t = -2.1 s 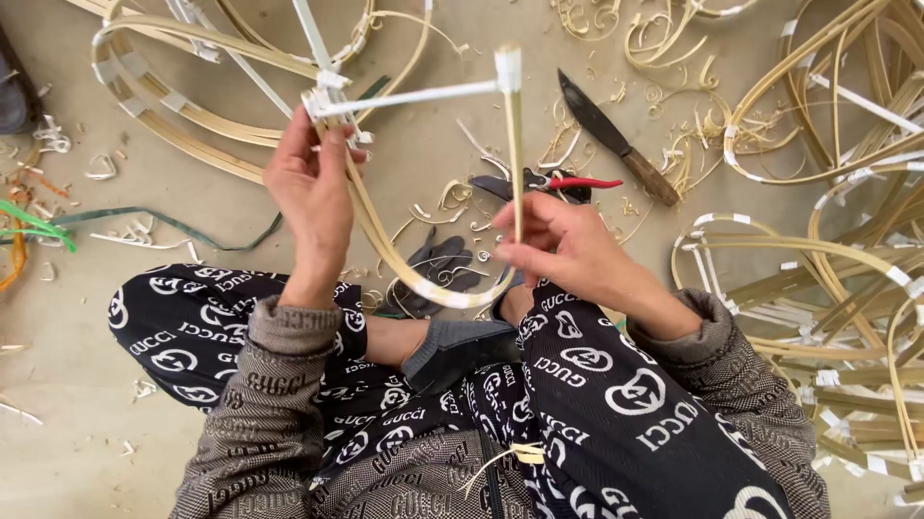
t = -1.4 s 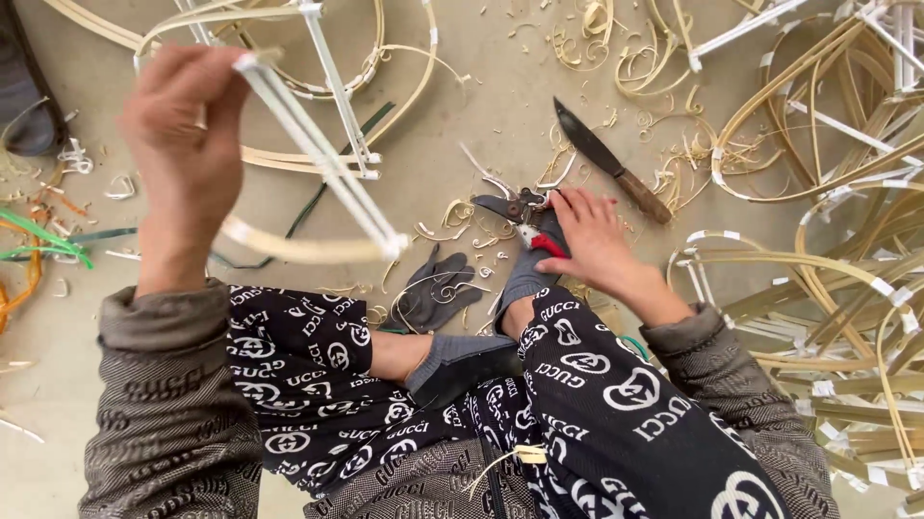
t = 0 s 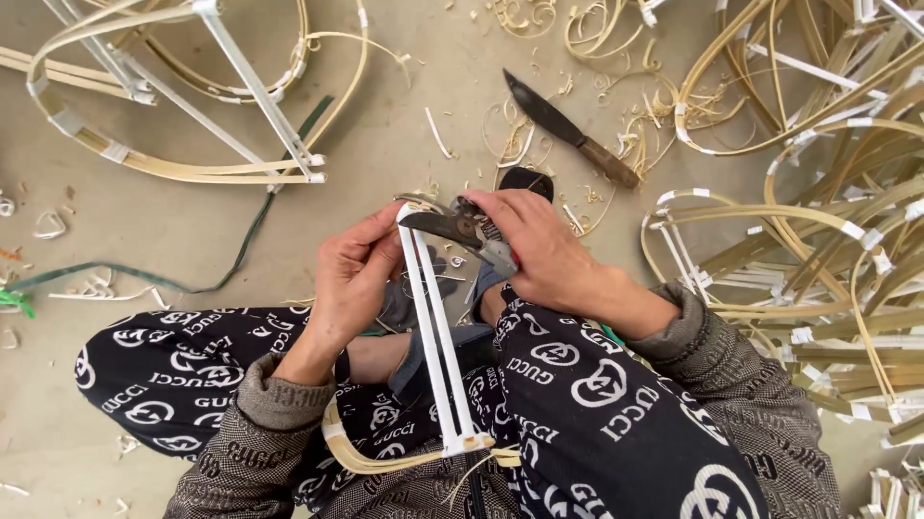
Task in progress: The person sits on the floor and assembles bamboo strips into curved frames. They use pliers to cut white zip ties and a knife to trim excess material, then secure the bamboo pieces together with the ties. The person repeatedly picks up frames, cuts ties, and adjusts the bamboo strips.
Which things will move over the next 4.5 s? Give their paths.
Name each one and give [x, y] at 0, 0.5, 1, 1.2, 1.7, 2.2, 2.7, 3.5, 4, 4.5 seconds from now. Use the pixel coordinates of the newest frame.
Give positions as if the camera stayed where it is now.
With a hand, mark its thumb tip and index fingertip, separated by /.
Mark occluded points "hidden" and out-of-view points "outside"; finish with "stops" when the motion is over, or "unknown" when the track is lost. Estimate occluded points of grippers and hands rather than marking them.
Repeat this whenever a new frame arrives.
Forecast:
curved bamboo frame with white crossbars: [411, 360] [382, 374] [378, 390] [379, 390] [381, 369] [418, 237] [385, 306] [272, 253] [318, 118] [433, 111]
red-handled pruning shears: [465, 231] [471, 238] [463, 241] [466, 243] [470, 222] [529, 128] [485, 164] [493, 207] [476, 193] [476, 193]
wooden-handled knife: [573, 133] [573, 133] [573, 133] [573, 133] [573, 133] [573, 133] [573, 133] [573, 133] [552, 110] [563, 233]
left hand: [403, 236]/[413, 204] [401, 242]/[416, 213] [391, 246]/[405, 218] [396, 253]/[410, 222] [398, 239]/[413, 210] [349, 236]/[325, 151] [419, 204]/[423, 179] [304, 150]/[305, 142] [213, 153]/[199, 122] [375, 174]/[342, 153]
right hand: [501, 256]/[471, 190] [498, 282]/[466, 202] [490, 280]/[464, 192] [487, 274]/[462, 195] [476, 242]/[470, 191] [476, 185]/[481, 165] [461, 239]/[452, 200] [504, 257]/[503, 175] [534, 120]/[550, 92] [493, 195]/[453, 172]

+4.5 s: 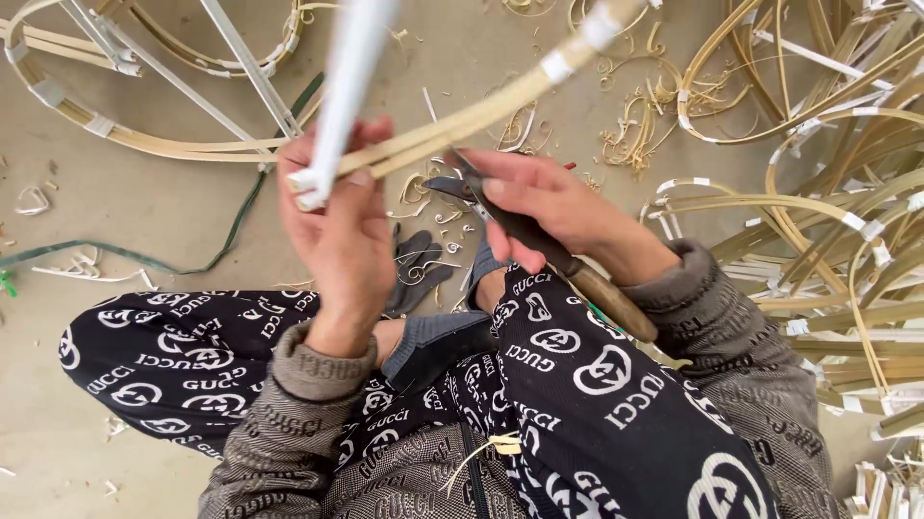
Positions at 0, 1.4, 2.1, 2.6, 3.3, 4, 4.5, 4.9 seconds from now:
curved bamboo frame with white crossbars: [426, 101] [494, 219] [524, 212] [460, 239] [449, 248] [440, 278] [460, 305] [402, 315]
wooden-handled knife: [556, 252] [632, 363] [586, 347] [592, 305] [637, 322] [631, 315] [634, 324] [665, 325]
left hand: [367, 168]/[332, 146] [413, 179]/[444, 174] [388, 177]/[414, 174] [368, 209]/[392, 201] [349, 229]/[376, 223] [339, 267]/[364, 262] [334, 292]/[360, 283] [329, 314]/[362, 294]
right hand: [490, 188]/[449, 164] [468, 269]/[438, 253] [447, 266]/[418, 213] [480, 230]/[459, 194] [488, 218]/[471, 213] [467, 249]/[449, 212] [461, 266]/[441, 247] [469, 253]/[454, 263]

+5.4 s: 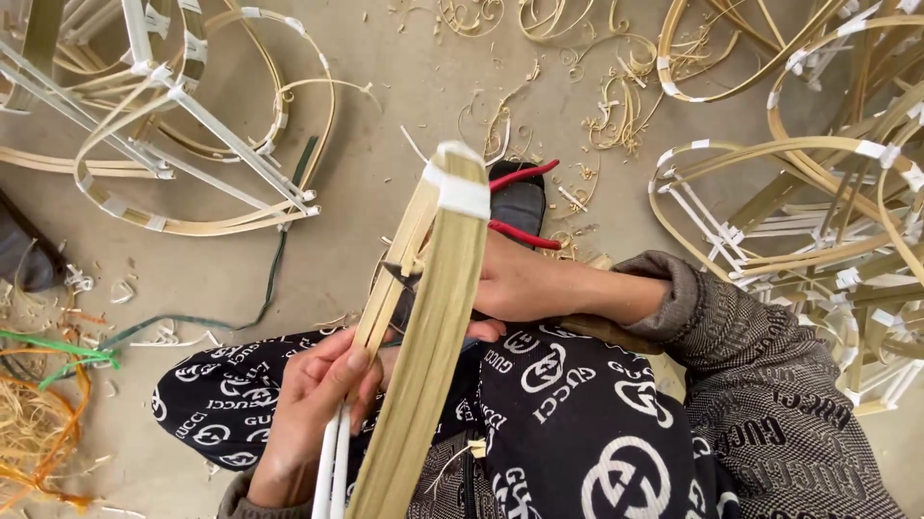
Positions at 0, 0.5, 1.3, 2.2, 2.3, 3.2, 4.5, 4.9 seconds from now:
curved bamboo frame with white crossbars: [407, 339] [387, 369] [344, 357] [306, 265] [324, 249] [300, 265] [301, 179] [335, 193]
wooden-handled knife: [541, 320] [554, 333] [540, 307] [521, 277] [517, 274] [552, 200] [505, 233] [497, 237]
left hand: [359, 353]/[387, 340] [333, 409]/[361, 387] [360, 361]/[386, 338] [358, 279]/[369, 250] [363, 272]/[369, 247] [372, 271]/[370, 237] [298, 339]/[336, 325] [360, 276]/[376, 247]
right hand: [429, 295]/[420, 307] [432, 280]/[416, 286] [419, 271]/[388, 246] [397, 267]/[374, 240] [394, 280]/[361, 245] [460, 137]/[461, 82] [425, 174]/[400, 184] [420, 184]/[398, 196]

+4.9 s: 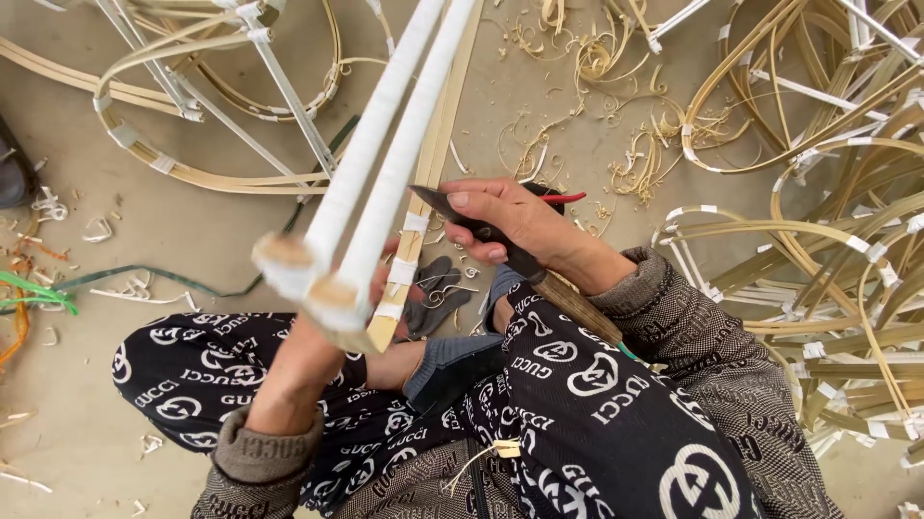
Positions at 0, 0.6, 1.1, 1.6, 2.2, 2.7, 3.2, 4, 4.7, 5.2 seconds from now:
curved bamboo frame with white crossbars: [375, 187] [431, 156] [344, 140] [421, 208] [389, 267] [410, 274] [367, 271] [397, 277] [352, 237] [401, 217]
wooden-handled knife: [520, 262] [583, 249] [556, 281] [542, 305] [544, 303] [549, 307] [546, 306] [560, 312] stops
left hand: [383, 273]/[400, 248] [396, 247]/[401, 210] [397, 252]/[411, 226] [416, 252]/[431, 234] [428, 260]/[449, 230] [434, 241]/[457, 230] [431, 237]/[445, 225] [413, 268]/[419, 249] [415, 269]/[430, 250] [421, 276]/[430, 242]
right hand: [459, 197]/[430, 204] [438, 250]/[415, 212] [470, 195]/[459, 166] [434, 251]/[408, 227] [435, 247]/[407, 228] [434, 250]/[411, 240] [437, 252]/[412, 231] [440, 254]/[413, 245] [441, 247]/[405, 218] [436, 254]/[415, 235]

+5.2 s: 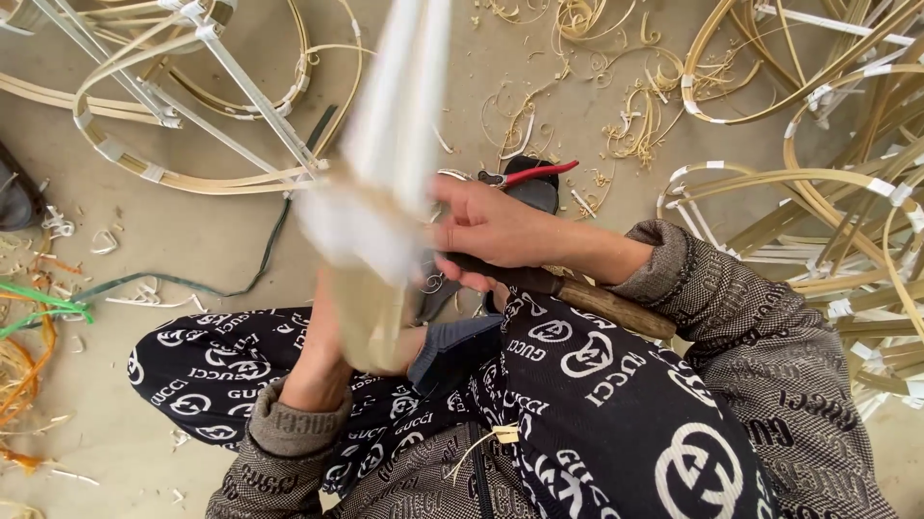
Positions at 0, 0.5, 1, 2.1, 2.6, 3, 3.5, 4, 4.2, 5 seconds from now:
curved bamboo frame with white crossbars: [378, 202] [362, 206] [373, 235] [123, 130] [394, 235] [349, 284] [396, 313] [391, 314] [384, 328] [376, 325]
wooden-handled knife: [549, 285] [548, 282] [573, 246] [525, 278] [558, 231] [556, 274] [548, 288] stops
left hand: [405, 261]/[414, 224] [378, 260]/[398, 236] [378, 304]/[388, 282] [306, 150]/[280, 153] [351, 203]/[403, 216] [382, 234]/[405, 255] [378, 275]/[392, 234] [374, 267]/[378, 229] [364, 297]/[374, 258] [397, 311]/[395, 251]
right hand: [416, 237]/[394, 219] [416, 234]/[399, 238] [491, 134]/[464, 93] [421, 227]/[394, 184] [459, 145]/[456, 144] [438, 207]/[418, 163] [437, 236]/[414, 231] [424, 245]/[410, 239] [426, 238]/[414, 244] [429, 228]/[405, 232]

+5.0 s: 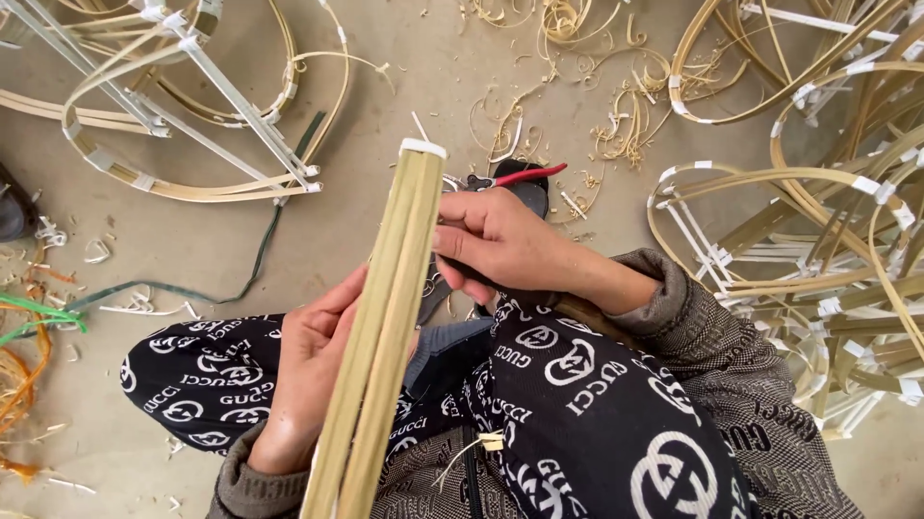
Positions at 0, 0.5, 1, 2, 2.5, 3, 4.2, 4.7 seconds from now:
curved bamboo frame with white crossbars: [375, 332] [387, 331] [373, 308] [387, 261] [349, 198] [432, 119] hidden hidden
red-handled pruning shears: [502, 182] [502, 182] [502, 182] [502, 182] [502, 182] [502, 182] [502, 182] [380, 291]
wooden-handled knife: [541, 297] [537, 300] [537, 301] [522, 288] [570, 173] [537, 105] [556, 121] [556, 121]
curved bamboo frame with white crossbars: [188, 123] [188, 123] [188, 123] [188, 123] [188, 123] [188, 123] [178, 308] [247, 377]
left hand: [397, 318]/[395, 258] [372, 294]/[384, 255] [414, 314]/[407, 239] [360, 272]/[386, 241] [303, 274]/[319, 256] [293, 248]/[337, 244] [78, 156]/[67, 112] [184, 230]/[183, 181]
right hand: [429, 236]/[405, 240] [424, 262]/[418, 270] [413, 261]/[399, 263] [403, 245]/[390, 230] [486, 127]/[489, 101] [562, 100]/[541, 107] [492, 214]/[477, 209] [513, 227]/[502, 160]

